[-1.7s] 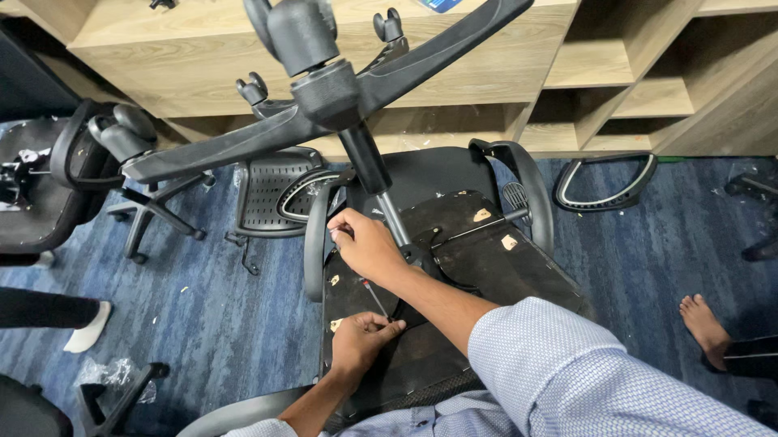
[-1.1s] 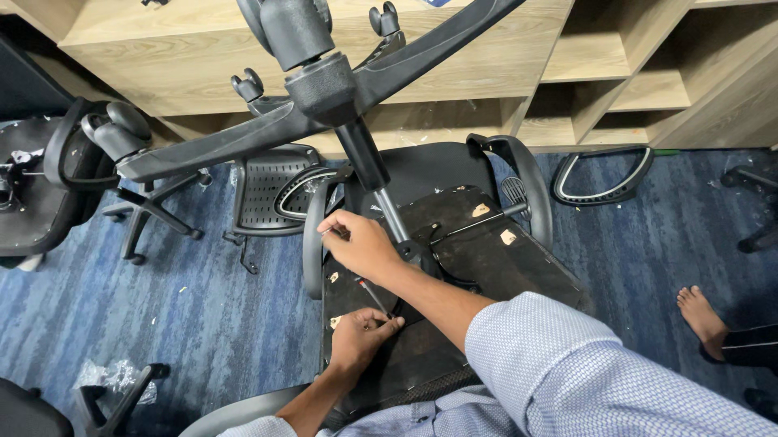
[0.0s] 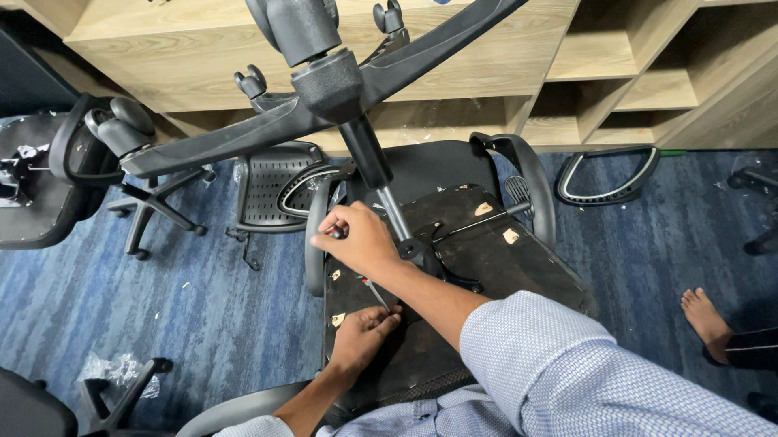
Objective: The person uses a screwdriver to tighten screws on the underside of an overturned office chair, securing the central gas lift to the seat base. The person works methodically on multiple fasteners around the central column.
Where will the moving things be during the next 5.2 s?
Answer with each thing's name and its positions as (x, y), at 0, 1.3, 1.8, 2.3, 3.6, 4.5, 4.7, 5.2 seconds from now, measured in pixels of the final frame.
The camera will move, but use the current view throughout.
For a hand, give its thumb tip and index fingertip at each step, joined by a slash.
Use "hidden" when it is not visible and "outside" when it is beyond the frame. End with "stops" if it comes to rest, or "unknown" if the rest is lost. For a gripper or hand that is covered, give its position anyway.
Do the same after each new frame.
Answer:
right hand: (318, 241)/(327, 230) (321, 237)/(317, 233) (331, 228)/(330, 223) (327, 228)/(326, 223) (326, 226)/(328, 217) (321, 232)/(331, 222) (332, 224)/(330, 215) (327, 224)/(326, 217)

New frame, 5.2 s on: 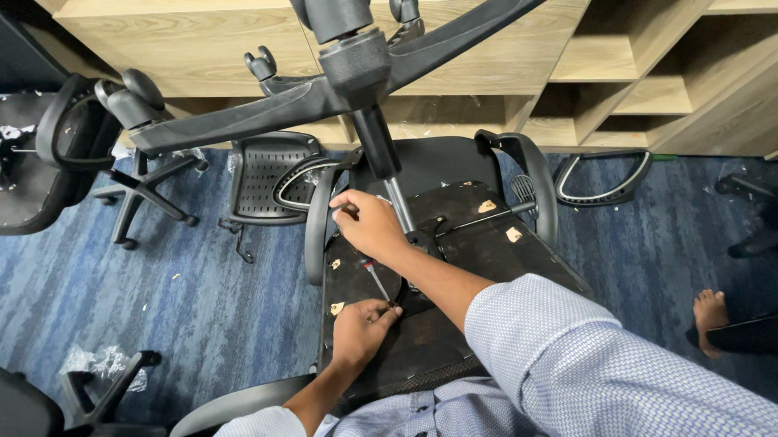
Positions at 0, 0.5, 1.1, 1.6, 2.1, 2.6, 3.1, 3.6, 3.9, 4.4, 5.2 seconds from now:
right hand: (334, 213)/(332, 206) (336, 218)/(334, 211) (337, 215)/(334, 209) (338, 209)/(337, 204) (333, 210)/(334, 200) (338, 213)/(335, 202) (340, 213)/(340, 205) (326, 222)/(330, 208) (322, 224)/(325, 211) (330, 218)/(328, 209) (328, 217)/(332, 210)

